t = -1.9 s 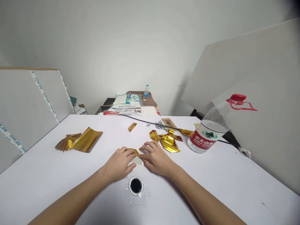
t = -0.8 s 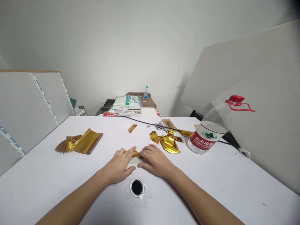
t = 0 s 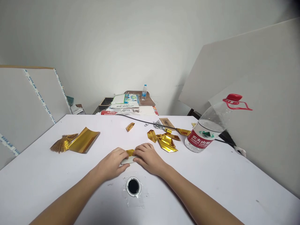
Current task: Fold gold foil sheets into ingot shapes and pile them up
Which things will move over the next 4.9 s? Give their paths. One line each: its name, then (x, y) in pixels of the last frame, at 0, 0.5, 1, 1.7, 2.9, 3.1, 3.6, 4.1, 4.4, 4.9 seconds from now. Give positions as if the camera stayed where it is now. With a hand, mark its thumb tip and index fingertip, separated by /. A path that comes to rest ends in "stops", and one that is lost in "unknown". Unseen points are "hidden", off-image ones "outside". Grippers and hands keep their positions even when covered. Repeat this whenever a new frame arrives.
left hand: (128, 165)/(127, 162) (124, 160)/(125, 164) (124, 159)/(123, 163) (124, 159)/(123, 162) (115, 163)/(124, 168) (112, 163)/(124, 166) (113, 162)/(119, 167) (128, 162)/(130, 161) (134, 166)/(135, 164) (134, 164)/(134, 166)
right hand: (133, 160)/(133, 157) (136, 160)/(137, 161) (135, 159)/(137, 160) (136, 158)/(136, 159) (143, 164)/(138, 165) (143, 162)/(144, 165) (141, 162)/(138, 160) (138, 160)/(137, 162) (136, 162)/(137, 165) (139, 162)/(135, 163)

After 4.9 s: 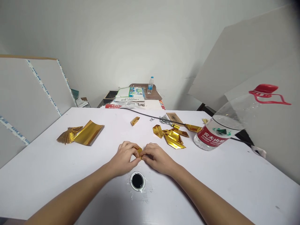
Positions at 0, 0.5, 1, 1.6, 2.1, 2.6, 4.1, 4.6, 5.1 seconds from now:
left hand: (138, 158)/(137, 160) (133, 161)/(133, 163) (133, 160)/(133, 162) (132, 162)/(132, 163) (132, 163)/(133, 163) (128, 161)/(132, 157) (132, 161)/(135, 163) (132, 163)/(135, 163) (134, 164)/(135, 163)
right hand: (143, 157)/(138, 157) (141, 162)/(136, 162) (145, 164)/(136, 165) (146, 166)/(135, 167) (144, 166)/(139, 167) (143, 169)/(137, 168) (145, 148)/(142, 148) (141, 152)/(139, 143) (135, 161)/(138, 145)

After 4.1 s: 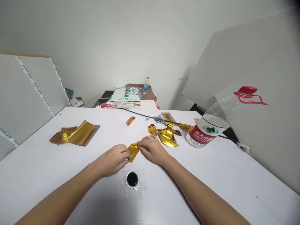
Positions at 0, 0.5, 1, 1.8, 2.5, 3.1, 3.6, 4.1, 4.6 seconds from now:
right hand: (140, 147)/(137, 147) (136, 152)/(134, 143) (130, 161)/(133, 145) (133, 161)/(136, 151) (131, 160)/(133, 156) (132, 160)/(133, 159) stops

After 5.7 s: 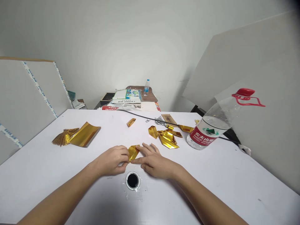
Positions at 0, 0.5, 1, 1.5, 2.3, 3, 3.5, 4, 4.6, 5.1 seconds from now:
left hand: (126, 162)/(128, 166) (125, 160)/(122, 156) (126, 156)/(124, 156) (126, 155)/(124, 155) (125, 154)/(125, 155) (125, 154)/(125, 155) (122, 152)/(128, 152) (122, 152)/(126, 151) (125, 148)/(127, 151) (125, 149)/(129, 151)
right hand: (144, 166)/(131, 161) (140, 160)/(136, 156) (139, 154)/(137, 153) (140, 154)/(139, 154) (141, 151)/(139, 152) (140, 152)/(140, 154) (140, 152)/(138, 151) (141, 150)/(138, 151) (138, 148)/(136, 150) (139, 149)/(135, 150)

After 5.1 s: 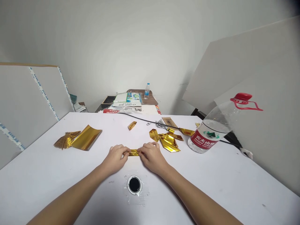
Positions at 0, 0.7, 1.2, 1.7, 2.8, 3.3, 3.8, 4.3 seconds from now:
left hand: (127, 153)/(131, 154) (128, 151)/(128, 153) (128, 151)/(128, 153) (128, 152)/(127, 153) (121, 149)/(126, 150) (121, 149)/(125, 150) (118, 153)/(123, 154) (130, 160)/(127, 156)
right hand: (140, 152)/(137, 154) (140, 151)/(137, 153) (140, 150)/(136, 152) (137, 154)/(128, 155) (145, 155)/(144, 155) (143, 155)/(136, 150) (141, 155)/(138, 153) (138, 160)/(138, 158)

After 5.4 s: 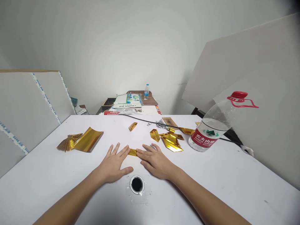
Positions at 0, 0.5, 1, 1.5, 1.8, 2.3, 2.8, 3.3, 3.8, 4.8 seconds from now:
folded gold foil ingot: (133, 153) (132, 152) (132, 155) (132, 153) (134, 149) (135, 147) (154, 134) stops
gold foil sheet with white back: (89, 140) (89, 140) (89, 140) (89, 140) (89, 138) (88, 137) (89, 136) (89, 136) (136, 147) (136, 146)
left hand: (134, 169)/(131, 148) (132, 165)/(130, 149) (122, 150)/(123, 148) (120, 147)/(121, 145) (100, 135)/(97, 128) (95, 140)/(96, 145) (94, 139)/(94, 143) (96, 139)/(96, 136) (130, 139)/(129, 144) (131, 146)/(129, 145)
right hand: (141, 162)/(134, 154) (139, 159)/(134, 156) (139, 157)/(139, 156) (138, 155)/(134, 152) (139, 151)/(137, 150) (142, 148)/(142, 148) (141, 152)/(139, 146) (140, 157)/(137, 157) (142, 151)/(136, 151) (142, 146)/(140, 150)

